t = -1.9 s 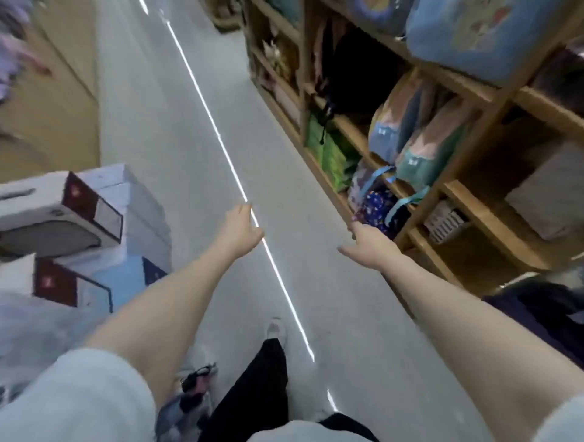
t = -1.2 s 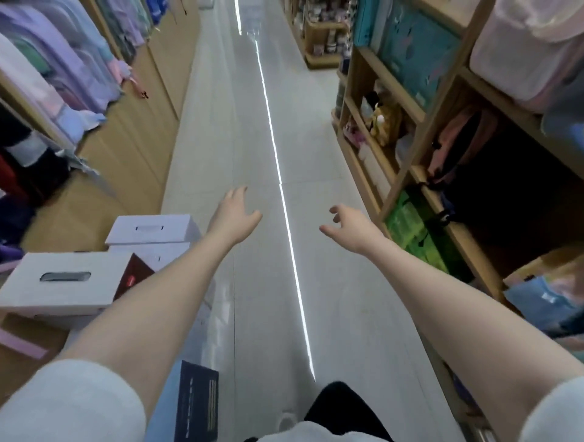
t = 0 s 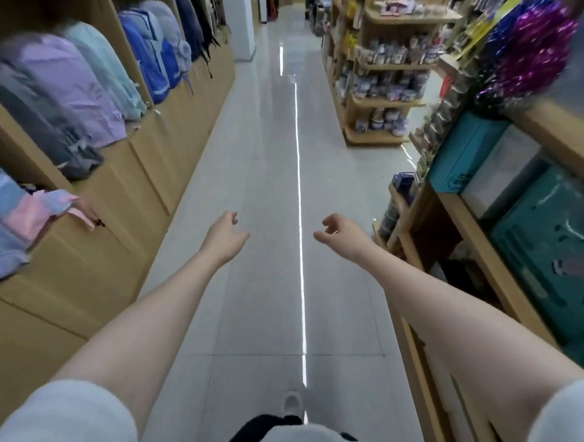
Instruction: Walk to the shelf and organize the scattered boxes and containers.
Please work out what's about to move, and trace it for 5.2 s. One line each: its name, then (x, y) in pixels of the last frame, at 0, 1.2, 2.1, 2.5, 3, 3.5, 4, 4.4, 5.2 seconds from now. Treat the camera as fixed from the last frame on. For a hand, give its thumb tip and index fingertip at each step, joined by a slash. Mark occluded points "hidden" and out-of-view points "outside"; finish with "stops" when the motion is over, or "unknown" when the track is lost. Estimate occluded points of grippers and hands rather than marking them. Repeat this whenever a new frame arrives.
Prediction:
large red-and-white staple box with grey picture: hidden hidden outside outside (401, 4) (401, 3) outside outside (379, 1)
large red-and-white staple box: hidden hidden outside outside outside (392, 4) outside (377, 1) (373, 8)
left hand: (246, 229)/(234, 212) (307, 62)/(307, 61) (372, 6)/(374, 4) outside (393, 0)/outside (394, 8)/(392, 0) outside outside/(377, 2) (374, 11)/(371, 5)
right hand: (314, 232)/(323, 223) (331, 66)/(336, 67) (387, 11)/(388, 15) (390, 1)/(390, 1) (401, 2)/outside (400, 8)/outside outside outside outside

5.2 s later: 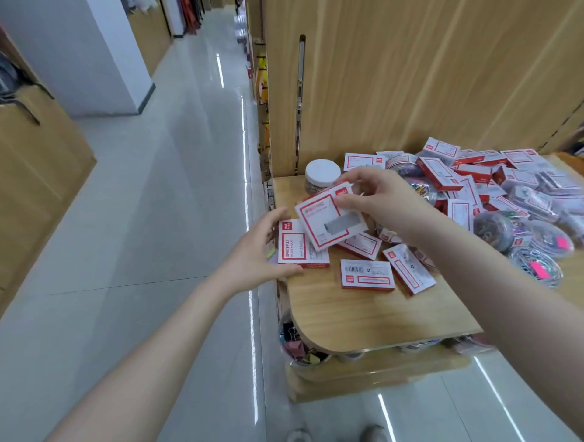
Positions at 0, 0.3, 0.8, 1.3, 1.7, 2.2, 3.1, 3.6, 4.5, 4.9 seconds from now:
large red-and-white staple box with grey picture: (330, 216) (317, 231) (459, 163) outside outside (533, 150) stops
large red-and-white staple box: (303, 243) (304, 253) (395, 203) outside (545, 157) (538, 168) stops
clear rectangular case of coloured clips: (555, 182) (555, 182) (555, 182) (555, 182) (555, 182) (555, 182) (568, 165) (537, 155) (323, 231) (346, 246)
clear rectangular case of coloured clips: outside outside outside outside outside outside outside outside (394, 198) (383, 190)
left hand: (308, 270)/(295, 207) (311, 272)/(292, 200) (401, 192)/(394, 165) outside (558, 165)/(537, 149) (550, 158)/(528, 146) outside (562, 170)/(549, 136) (344, 248)/(316, 224) (350, 248)/(340, 236)
right hand: (331, 196)/(330, 186) (317, 209)/(319, 197) (483, 160)/(474, 161) outside outside (554, 181)/(544, 156) outside/(569, 182) outside/(568, 204) (388, 210)/(367, 182) (368, 204)/(361, 164)

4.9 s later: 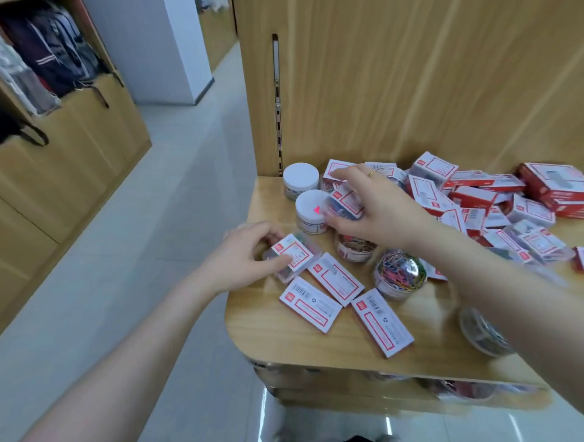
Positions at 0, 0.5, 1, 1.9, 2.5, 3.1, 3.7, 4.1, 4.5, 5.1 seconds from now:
clear rectangular case of coloured clips: (345, 202) (347, 176) (339, 189) (316, 208) (316, 208) (321, 215) (359, 240) (355, 247) stops
white-lidded jar with pink sticker: (313, 211) (315, 209) (280, 209) (278, 205) (285, 203) (282, 198) stops
white-lidded jar with pink sticker: (354, 203) (354, 203) (340, 188) (313, 160) (298, 158) stops
clear round tub of coloured clips with pink sticker: (356, 246) (356, 246) (356, 246) (356, 246) (356, 241) (371, 179) (427, 177) (351, 199) (340, 216) (340, 216)
clear round tub of coloured clips: hidden hidden hidden hidden hidden (395, 236) (395, 236) (395, 236) (396, 230) (351, 181)
left hand: (291, 257)/(291, 243) (330, 220)/(314, 189) (293, 217)/(276, 182) (295, 210)/(285, 176) (293, 216)/(280, 177) (316, 214)/(319, 202) (363, 242)/(357, 243) (327, 216)/(339, 214) (331, 256)/(319, 232) (308, 277)/(306, 231)
right hand: (325, 214)/(328, 172) (332, 183)/(352, 154) (339, 203)/(346, 168) (300, 162)/(311, 140) (339, 244)/(343, 212) (394, 169)/(350, 167) (429, 178)/(408, 168) (339, 211)/(367, 195) (393, 233)/(382, 206) (339, 194)/(344, 151)

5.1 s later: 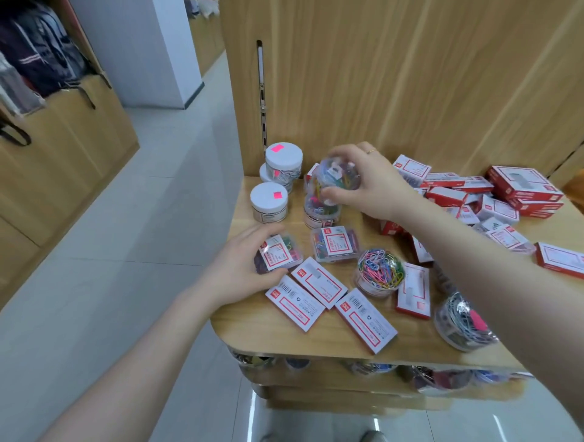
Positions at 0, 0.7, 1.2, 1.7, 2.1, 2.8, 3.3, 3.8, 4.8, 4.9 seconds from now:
clear rectangular case of coloured clips: (277, 253) (292, 214) (316, 168) (315, 182) (321, 179) (360, 162) (348, 171) stops
clear round tub of coloured clips with pink sticker: (321, 212) (321, 212) (321, 212) (321, 212) (321, 212) (321, 212) (329, 210) (309, 204) (302, 189) (302, 189)
clear round tub of coloured clips: (332, 180) (330, 192) (330, 192) (330, 192) (330, 192) (330, 192) (332, 187) (311, 185) (301, 172) (301, 172)
clear round tub of pastel clips: (370, 192) (370, 192) (370, 192) (370, 192) (370, 192) (370, 192) (370, 192) (370, 199) (302, 219) (302, 219)
small red-and-white staple box: hidden hidden hidden (339, 180) (359, 165) (454, 143) (434, 152) (399, 176) (365, 224) (363, 240)
left hand: (291, 270)/(289, 227) (292, 208)/(294, 193) (334, 178)/(324, 146) (332, 189)/(330, 160) (337, 183)/(333, 159) (370, 170)/(377, 145) (345, 216)/(338, 159) (300, 205)/(314, 158) (301, 238)/(281, 171) (300, 232)/(278, 170)
right hand: (320, 192)/(325, 152) (331, 256)/(329, 224) (364, 162)/(358, 161) (337, 196)/(314, 165) (366, 174)/(357, 159) (456, 140)/(461, 131) (418, 158)/(411, 154) (372, 188)/(379, 176) (347, 252)/(337, 220) (350, 265)/(329, 221)

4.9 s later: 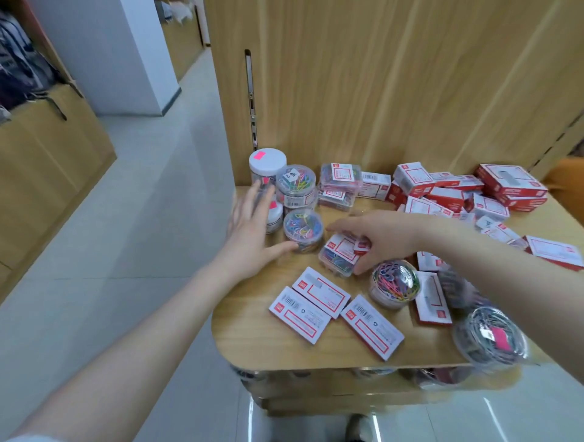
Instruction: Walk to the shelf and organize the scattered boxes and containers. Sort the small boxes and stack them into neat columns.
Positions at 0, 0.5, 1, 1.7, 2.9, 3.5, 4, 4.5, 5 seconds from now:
clear rectangular case of coloured clips: (340, 252) (341, 226) stops
small red-and-white staple box: (362, 245) (384, 244) (415, 243) (372, 312) (532, 266) (554, 273) (554, 273) hidden hidden
flat staple box with barcode: (299, 314) (299, 314) (309, 316) (316, 263) outside (578, 250) (545, 297) stops
flat red-and-white staple box: (320, 292) (320, 292) (330, 294) hidden (561, 192) (551, 232) hidden hidden hidden
long flat staple box with barcode: (372, 327) (372, 327) (372, 327) (366, 329) (549, 273) outside outside hidden hidden
round tub of bright coloured clips: (394, 283) (394, 283) (394, 283) (394, 283) (394, 283) (394, 283) (398, 282) (402, 280) (314, 255)
clear round tub of coloured clips: (464, 283) (464, 283) (464, 283) (464, 283) (464, 283) (464, 283) (464, 283) (457, 287) (398, 231)
left hand: (298, 241)/(272, 179) (299, 264)/(301, 238) (319, 343)/(341, 269) (313, 270)/(319, 225) (579, 212)/(567, 196) (569, 233)/(557, 201) (515, 215)/(501, 192) (443, 305)/(398, 250) (344, 267)/(314, 224)
right hand: (351, 271)/(326, 228) (332, 245)/(333, 207) (401, 202)/(369, 203) (356, 316)/(360, 286) (528, 276)/(517, 248) (544, 240)/(541, 238) (548, 230)/(537, 217) (484, 299)/(439, 257) (408, 253)/(401, 217)

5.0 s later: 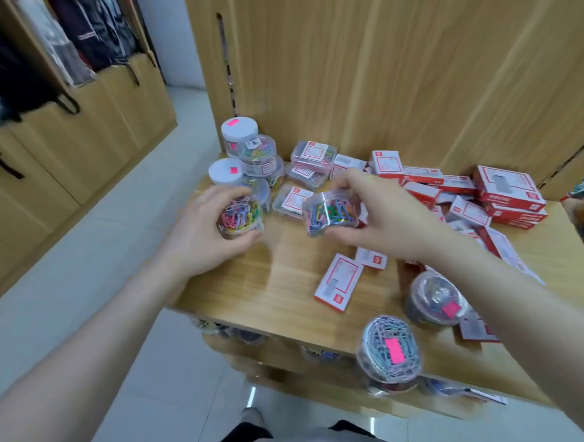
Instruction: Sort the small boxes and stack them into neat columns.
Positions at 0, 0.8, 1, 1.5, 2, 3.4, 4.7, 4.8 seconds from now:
round tub of bright coloured clips: (240, 217) (205, 217) (197, 217) stops
clear round tub of coloured clips: (330, 211) (238, 222) stops
white-lidded jar of silver clips: (390, 352) (390, 352) (388, 349) (307, 264) (216, 258) (212, 253) (212, 253) hidden
flat staple box with grey picture: (339, 281) (339, 281) (339, 281) (341, 287) (343, 292) (427, 187) (357, 268) (357, 268)
small white staple box: hidden (365, 204) (365, 204) (365, 204) (365, 204) (371, 248) (351, 164) (347, 163)
small thick red-and-white staple box: (386, 164) (386, 164) (386, 164) (386, 164) (386, 164) (386, 164) (401, 154) (374, 175)
left hand: (262, 233)/(254, 191) (231, 235)/(231, 205) (280, 252)/(289, 229) (302, 303)/(320, 234) (218, 282)/(233, 228) (385, 263)/(375, 235) (342, 180)/(344, 162) (335, 167)/(343, 152)
right hand: (322, 231)/(330, 196) (294, 268)/(300, 245) (369, 394)/(345, 304) (300, 290)/(315, 235) (350, 299)/(307, 272) (424, 184)/(416, 190) (392, 153)/(394, 129) (369, 178)/(368, 153)

